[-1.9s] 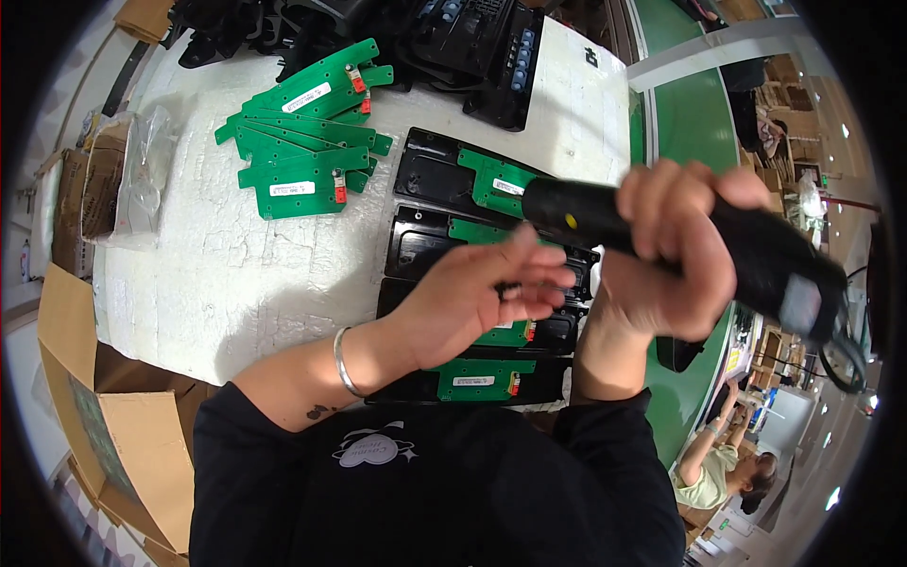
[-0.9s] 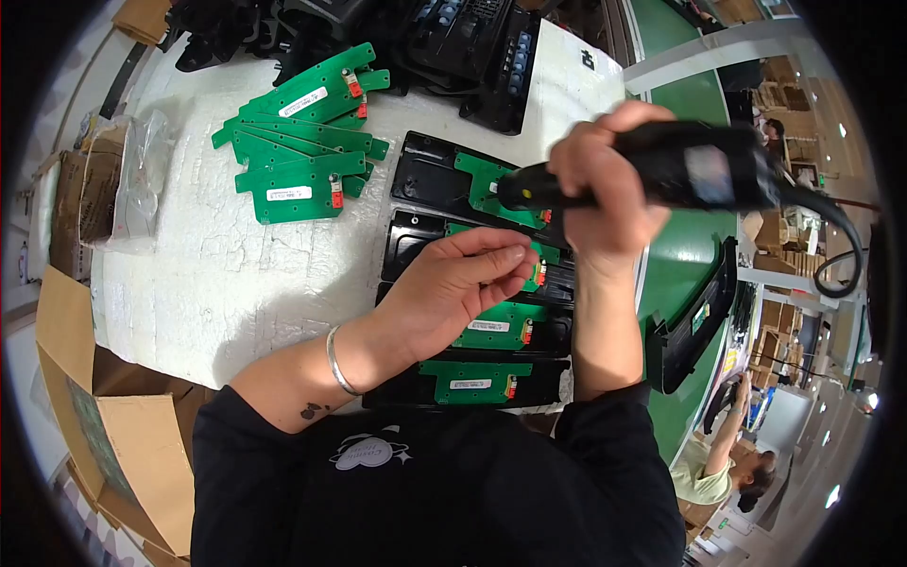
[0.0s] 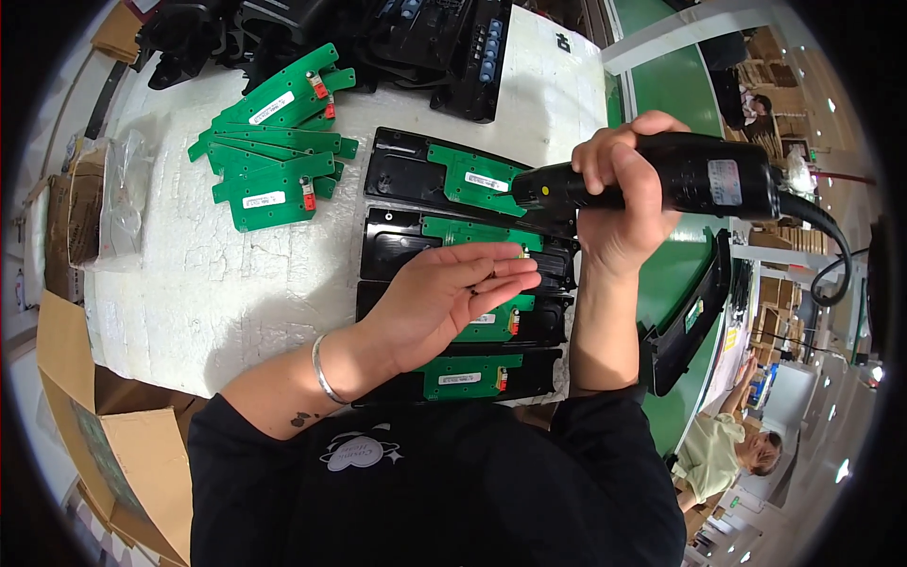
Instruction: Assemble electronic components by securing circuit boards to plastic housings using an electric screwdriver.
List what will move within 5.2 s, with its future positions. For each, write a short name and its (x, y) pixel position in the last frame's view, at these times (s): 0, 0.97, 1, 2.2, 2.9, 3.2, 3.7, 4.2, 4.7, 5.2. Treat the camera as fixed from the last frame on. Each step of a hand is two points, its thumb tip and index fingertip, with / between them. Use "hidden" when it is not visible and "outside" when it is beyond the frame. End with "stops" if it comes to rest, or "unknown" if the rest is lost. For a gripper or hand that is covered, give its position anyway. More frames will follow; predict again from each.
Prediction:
black electric screwdriver: (649, 176) (707, 283) (699, 295) (640, 113) (702, 321) (681, 352) (683, 247) (657, 183) (686, 224) (692, 361)
handful of small black screws: (475, 288) hidden hidden hidden hidden hidden (480, 301) (474, 285) (481, 295) (487, 305)
left hand: (489, 251)/(519, 250) (477, 234)/(495, 231) (475, 234)/(494, 231) (487, 246)/(506, 271) (474, 227)/(488, 241) (474, 231)/(484, 246) (497, 257)/(524, 272) (504, 275)/(517, 292) (489, 258)/(503, 255) (478, 252)/(506, 266)
right hand: (625, 150)/(645, 118) (747, 282)/(778, 229) (754, 316)/(789, 266) (605, 92)/(618, 83) (741, 377)/(798, 324) (711, 406)/(772, 360) (679, 222)/(714, 185) (626, 157)/(642, 138) (680, 205)/(703, 170) (718, 412)/(768, 371)

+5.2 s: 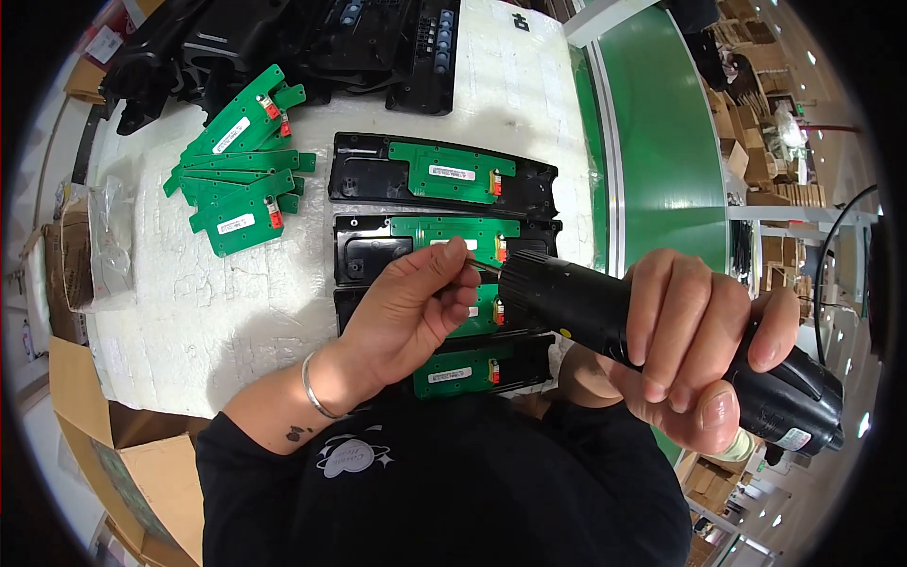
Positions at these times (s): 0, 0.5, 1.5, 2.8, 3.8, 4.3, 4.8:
black electric screwdriver: (669, 340) (646, 132) (674, 308) (624, 185) (650, 268) (629, 219) (664, 301)
handful of small black screws: (461, 298) (468, 307) hidden hidden (472, 326) (476, 330) (480, 334)
left hand: (440, 247)/(472, 257) (476, 270)/(500, 278) (459, 256)/(477, 248) (492, 289)/(507, 282) (483, 288)/(511, 296) (478, 309)/(502, 309) (460, 287)/(476, 284)
right hand: (706, 397)/(762, 346) (621, 102)/(635, 89) (727, 348)/(776, 303) (569, 169)/(588, 141) (633, 253)/(673, 204) (576, 205)/(597, 170) (654, 305)/(698, 258)

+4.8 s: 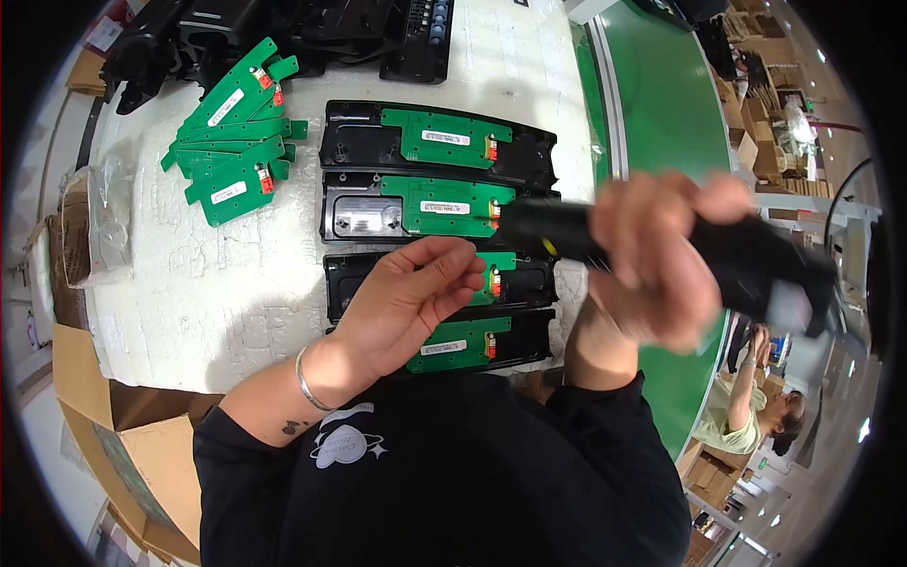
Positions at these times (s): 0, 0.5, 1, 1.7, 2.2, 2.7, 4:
black electric screwdriver: (669, 252) (679, 336) (638, 229) (679, 356) (678, 271) (655, 176) (627, 176)
handful of small black screws: (475, 301) (479, 305) hidden hidden (482, 309) (470, 329) hidden
left hand: (454, 251)/(471, 249) (480, 255)/(521, 271) (492, 311)/(511, 316) (470, 271)/(488, 263) (487, 261)/(530, 278) (483, 294)/(504, 307) unknown
right hand: (658, 258)/(704, 203) (700, 375)/(755, 324) (602, 210)/(631, 172) (714, 414)/(773, 375) (689, 269)/(726, 221) (625, 147)/(639, 130) (586, 153)/(607, 113)

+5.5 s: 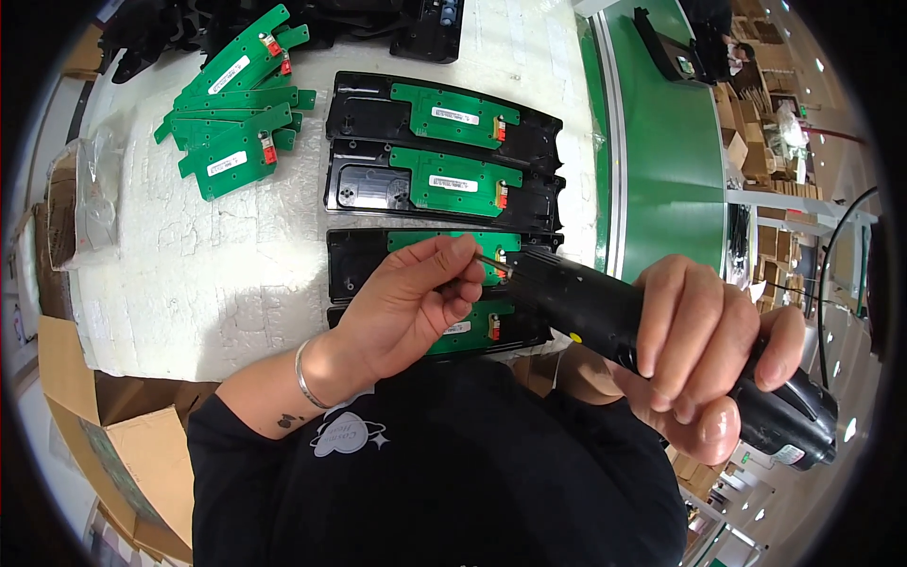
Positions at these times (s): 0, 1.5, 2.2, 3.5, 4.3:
black electric screwdriver: (666, 347) (664, 317) (593, 184) (653, 303) (587, 116)
left hand: (450, 246)/(479, 247) (426, 243)/(448, 238) (440, 267)/(478, 276) (423, 232)/(466, 238) (444, 260)/(470, 260)
right hand: (708, 418)/(771, 370) (701, 383)/(766, 338) (546, 168)/(573, 108) (695, 355)/(771, 289) (521, 103)/(543, 64)

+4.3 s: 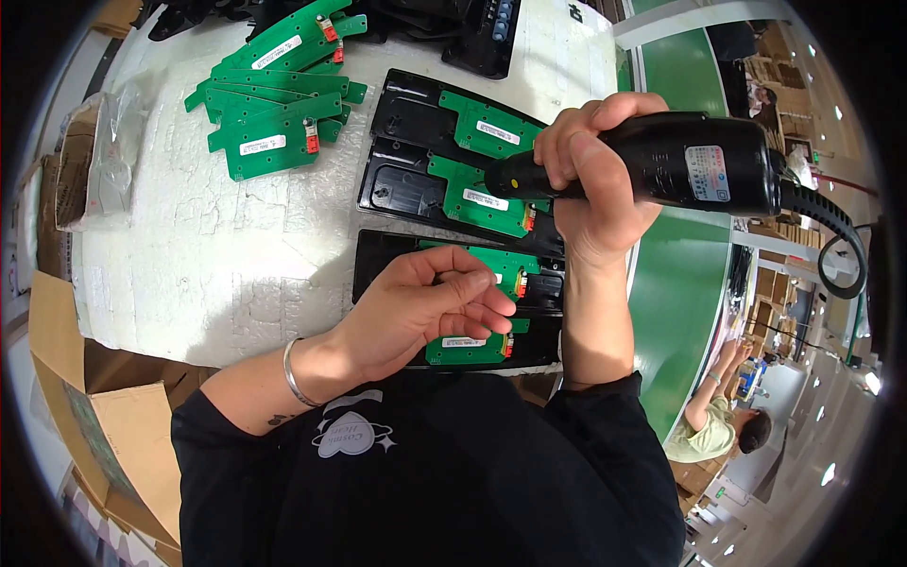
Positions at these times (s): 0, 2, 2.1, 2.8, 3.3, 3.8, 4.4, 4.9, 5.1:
black electric screwdriver: (638, 163) (677, 184) (713, 291) (630, 132) (591, 95) (639, 147) (666, 417) (636, 327) (627, 321)
left hand: (477, 275)/(500, 278) (457, 245)/(473, 254) (447, 228)/(466, 226) (455, 263)/(484, 257) (459, 280)/(481, 291) (439, 265)/(452, 263) (468, 289)/(476, 301) (467, 326)/(496, 329) (466, 333)/(489, 333)
right hand: (581, 140)/(606, 107) (661, 159)/(692, 115) (750, 334)/(807, 286) (582, 106)/(605, 49) (506, 85)/(522, 47) (592, 132)/(624, 49) (695, 486)/(754, 450) (618, 315)/(663, 271) (598, 304)/(641, 265)

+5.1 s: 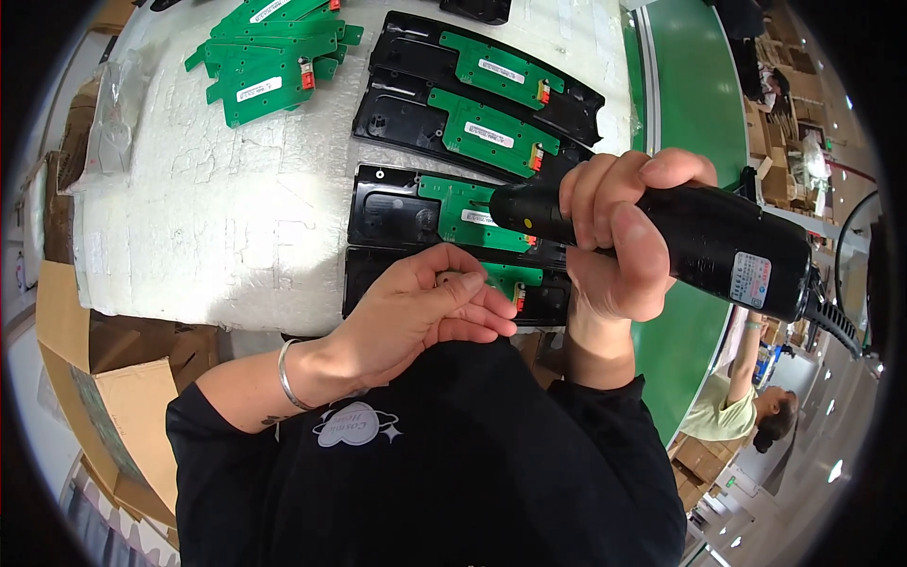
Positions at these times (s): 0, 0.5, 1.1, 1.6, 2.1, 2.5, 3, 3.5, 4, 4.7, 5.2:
black electric screwdriver: (655, 231) (647, 210) (678, 386) (637, 282) (597, 308) (669, 277) (717, 393) (749, 408) (657, 202) (654, 185) (673, 365)
handful of small black screws: (445, 279) hidden hidden (446, 312) hidden hidden hidden hidden (452, 307) hidden hidden
left hand: (473, 272)/(499, 276) (470, 271)/(487, 264) (460, 247)/(478, 258) (471, 308)/(498, 296) (437, 283)/(455, 275) (383, 212)/(404, 191) (434, 206)/(449, 186) (461, 216)/(493, 225) (459, 269)/(475, 282) (457, 248)/(470, 243) (442, 229)/(472, 242)
right hand: (620, 210)/(664, 167) (594, 191)/(620, 145) (696, 502)/(774, 458) (586, 282)/(643, 224) (494, 300)/(526, 231) (618, 314)/(657, 261) (692, 406)/(747, 362) (694, 414)/(758, 381) (632, 171)/(673, 130) (639, 168)/(678, 120) (713, 487)/(795, 431)

